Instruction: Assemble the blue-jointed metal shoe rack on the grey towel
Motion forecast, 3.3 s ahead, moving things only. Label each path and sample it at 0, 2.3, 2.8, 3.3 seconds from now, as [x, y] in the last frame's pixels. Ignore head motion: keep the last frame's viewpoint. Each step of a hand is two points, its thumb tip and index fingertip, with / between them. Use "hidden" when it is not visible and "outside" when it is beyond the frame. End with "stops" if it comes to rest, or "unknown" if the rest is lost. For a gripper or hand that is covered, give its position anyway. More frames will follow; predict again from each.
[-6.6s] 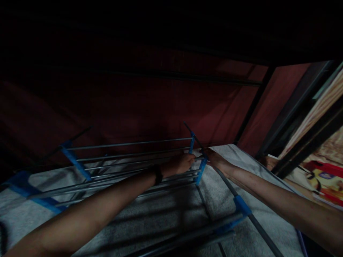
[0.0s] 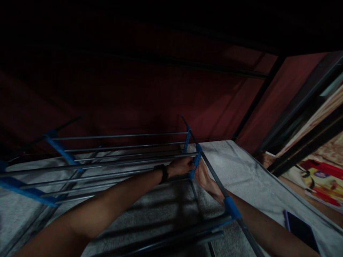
metal shoe rack with blue joints: [129, 171] [129, 200] [116, 225] [116, 225]
left hand: [195, 168]/[196, 167] [129, 215]/[144, 192] unknown
right hand: [201, 172]/[193, 170] [213, 177]/[214, 179] [261, 222]/[252, 209] [263, 252]/[252, 236]

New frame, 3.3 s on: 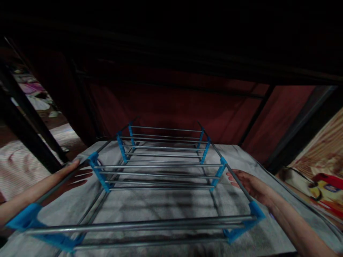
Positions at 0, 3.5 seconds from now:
metal shoe rack with blue joints: [160, 171] [174, 167]
left hand: [84, 158]/[94, 161] [109, 153]/[111, 163]
right hand: [235, 177]/[231, 172] [129, 171]/[132, 171]

